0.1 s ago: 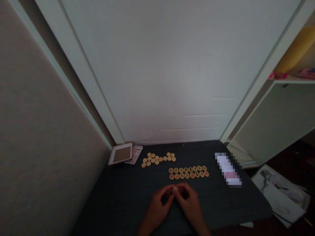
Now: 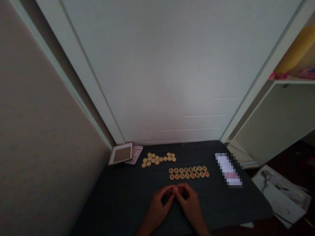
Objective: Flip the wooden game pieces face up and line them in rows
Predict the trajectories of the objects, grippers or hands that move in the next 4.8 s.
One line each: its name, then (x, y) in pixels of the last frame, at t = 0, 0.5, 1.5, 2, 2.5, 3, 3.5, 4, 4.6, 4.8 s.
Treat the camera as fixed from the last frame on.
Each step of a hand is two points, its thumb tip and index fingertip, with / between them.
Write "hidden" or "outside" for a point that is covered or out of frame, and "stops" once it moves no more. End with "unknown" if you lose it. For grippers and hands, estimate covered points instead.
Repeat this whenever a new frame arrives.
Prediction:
round wooden piece with black character: (175, 190) (173, 188) (172, 187) (166, 178) stops
round wooden piece with black character: (144, 165) (144, 165) (144, 165) (144, 165) (144, 165) (144, 165) (146, 168) (156, 173) (172, 189) (172, 188)
left hand: (174, 195)/(176, 187) (173, 192)/(174, 186) (173, 191)/(174, 184) (166, 181)/(167, 177) (166, 181)/(167, 174) (156, 174)/(157, 166) (147, 173)/(147, 169) (156, 175)/(155, 173) (171, 190)/(173, 188) (172, 189)/(173, 188)

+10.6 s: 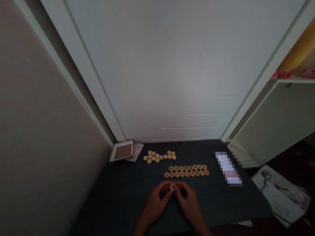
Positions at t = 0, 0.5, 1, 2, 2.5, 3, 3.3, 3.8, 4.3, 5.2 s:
round wooden piece with black character: (173, 187) (169, 188) (171, 186) (172, 186) (171, 186) (171, 186) (171, 186) (170, 182) (164, 165) (166, 169)
left hand: (173, 190)/(175, 185) (172, 187)/(172, 186) (171, 187)/(172, 185) (173, 189)/(174, 184) (172, 187)/(172, 185) (172, 186)/(173, 185) (172, 188)/(173, 185) (171, 185)/(171, 180) (165, 167)/(166, 163) (163, 171)/(167, 169)

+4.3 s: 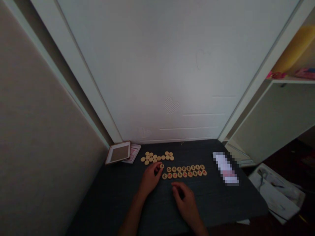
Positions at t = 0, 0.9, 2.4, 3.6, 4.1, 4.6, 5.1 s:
round wooden piece with red character: (155, 161) (155, 161) (155, 161) (155, 174) (160, 185) (170, 188) (171, 186)
left hand: (162, 169)/(163, 164) (161, 173)/(165, 170) (162, 172)/(167, 169) (155, 179)/(157, 175) (161, 189)/(162, 184) (171, 190)/(173, 184) (171, 188)/(172, 185)

